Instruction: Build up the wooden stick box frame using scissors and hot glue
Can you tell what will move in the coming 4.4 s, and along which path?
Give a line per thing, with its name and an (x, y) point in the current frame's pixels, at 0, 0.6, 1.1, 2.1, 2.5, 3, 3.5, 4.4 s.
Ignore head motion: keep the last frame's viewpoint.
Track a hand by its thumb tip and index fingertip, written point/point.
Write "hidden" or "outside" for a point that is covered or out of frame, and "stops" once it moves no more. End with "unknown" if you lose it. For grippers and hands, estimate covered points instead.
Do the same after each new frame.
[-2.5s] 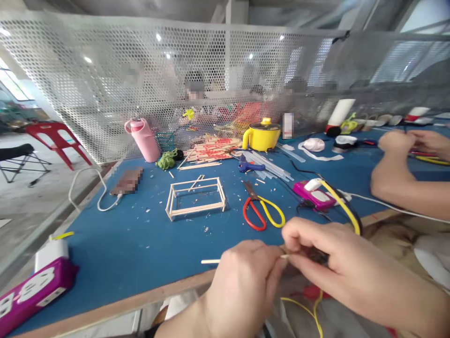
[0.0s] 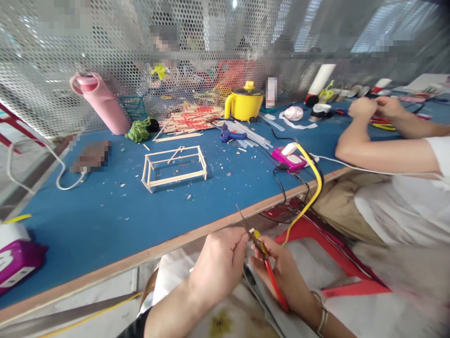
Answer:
red and yellow handled scissors: (265, 258) (265, 260) (269, 163) (236, 172) stops
thin wooden stick: (229, 252) (224, 260) (202, 227) (176, 161) (182, 169) (181, 174) stops
left hand: (245, 236)/(246, 257) (247, 243)/(249, 260) (228, 238)/(234, 236) (130, 158)/(125, 155) (151, 172)/(154, 173) (155, 171)/(156, 171) (157, 176)/(158, 174) (155, 176)/(155, 174)
right hand: (253, 258)/(257, 252) (259, 269)/(260, 267) (257, 171)/(274, 182) (188, 153)/(187, 160) (194, 159)/(196, 167) (197, 163)/(198, 171) (196, 140)/(186, 142) (195, 171)/(196, 172)

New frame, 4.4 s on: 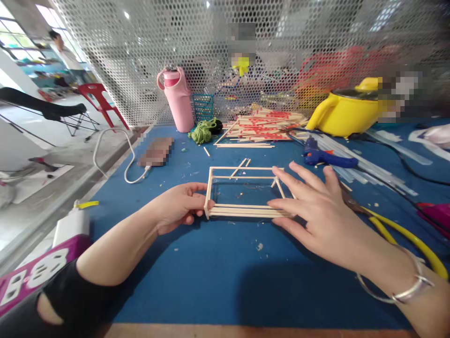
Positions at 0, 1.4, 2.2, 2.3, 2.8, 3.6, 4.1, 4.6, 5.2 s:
red and yellow handled scissors: (369, 216) (369, 216) (369, 216) (369, 216) (369, 216) (369, 216) (369, 216) (367, 222) outside
thin wooden stick: (247, 207) (249, 212) (249, 201) (250, 202) (252, 208) (251, 187) (276, 274) (311, 320) outside
left hand: (219, 203)/(216, 197) (216, 204)/(213, 203) (219, 207)/(218, 197) (219, 207)/(218, 196) (216, 204)/(218, 196) (196, 176)/(192, 171) (269, 199)/(266, 199) (404, 337)/outside outside
right hand: (276, 213)/(272, 210) (266, 208)/(247, 213) (264, 203)/(253, 208) (265, 204)/(253, 209) (264, 207)/(248, 216) (261, 195)/(256, 195) (271, 294)/(272, 287) (384, 256)/(380, 225) outside

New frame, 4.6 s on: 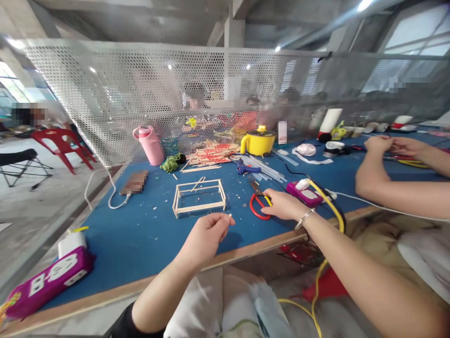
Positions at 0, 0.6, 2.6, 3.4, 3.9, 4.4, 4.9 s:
red and yellow handled scissors: (260, 197) (275, 259) (267, 211) stops
thin wooden stick: (214, 228) (228, 241) (200, 199) (204, 191) (201, 198) (198, 203) (201, 202)
left hand: (231, 215)/(234, 227) (243, 228)/(244, 240) (189, 190)/(183, 192) (182, 200)/(185, 203) (181, 203)/(184, 203) (179, 204)/(182, 202) (183, 205)/(183, 205)
right hand: (265, 210)/(265, 197) (267, 270)/(253, 241) (234, 193)/(232, 190) (206, 195)/(204, 196) (201, 198)/(202, 203) (204, 201)/(208, 207) (205, 201)/(200, 208)

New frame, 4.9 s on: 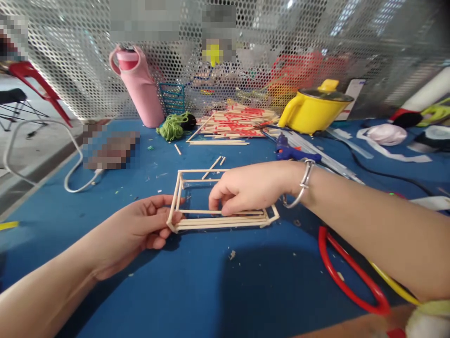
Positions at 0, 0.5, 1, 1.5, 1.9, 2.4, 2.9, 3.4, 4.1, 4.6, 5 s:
thin wooden stick: (219, 212) (220, 216) (221, 214) (221, 216) (218, 213) (221, 215) (228, 214) (239, 215) (236, 215) (240, 214) (230, 214)
right hand: (228, 213)/(217, 220) (231, 217)/(216, 226) (230, 212)/(215, 223) (232, 215)/(216, 225) (230, 213)/(218, 224) (230, 216)/(214, 216) (231, 211)/(201, 210) (281, 181)/(274, 182) (265, 217)/(268, 223) (266, 213)/(267, 222) (265, 212)/(270, 223)

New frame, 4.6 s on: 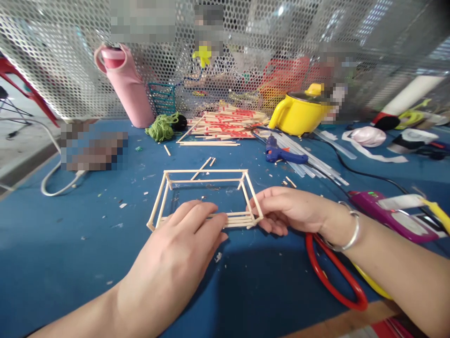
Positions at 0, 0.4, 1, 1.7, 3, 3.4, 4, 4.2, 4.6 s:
red and yellow handled scissors: (323, 244) (323, 244) (323, 244) outside hidden hidden hidden hidden hidden
thin wooden stick: (226, 215) (216, 215) (207, 165) outside outside outside hidden hidden hidden
left hand: (219, 237)/(229, 225) (222, 200)/(219, 213) (235, 161)/(223, 174) unknown
right hand: (253, 214)/(254, 222) (252, 213)/(257, 223) (268, 206)/(273, 211) outside/(368, 278) unknown

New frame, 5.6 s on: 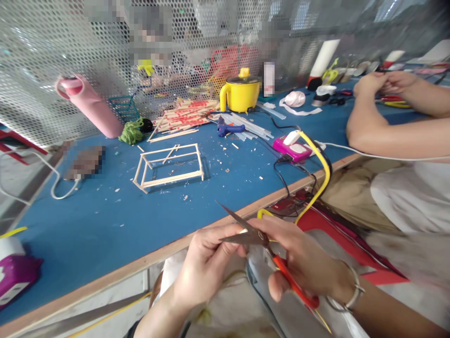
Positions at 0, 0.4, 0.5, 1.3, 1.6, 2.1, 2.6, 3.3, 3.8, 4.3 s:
red and yellow handled scissors: hidden hidden hidden (265, 178) (241, 163) (238, 156) stops
thin wooden stick: (232, 240) (232, 239) (230, 235) (126, 175) (95, 119) (164, 98) (160, 107) (166, 107) stops
blue hot glue gun: (229, 129) (229, 129) (229, 129) (229, 129) (229, 129) (224, 126) (236, 90) (237, 100) stops
left hand: (241, 235)/(246, 258) (239, 233)/(246, 249) (238, 231)/(247, 245) (139, 176)/(139, 170) (98, 118)/(112, 122) (175, 93)/(185, 97) (167, 105)/(175, 105) (172, 106)/(180, 106) stops

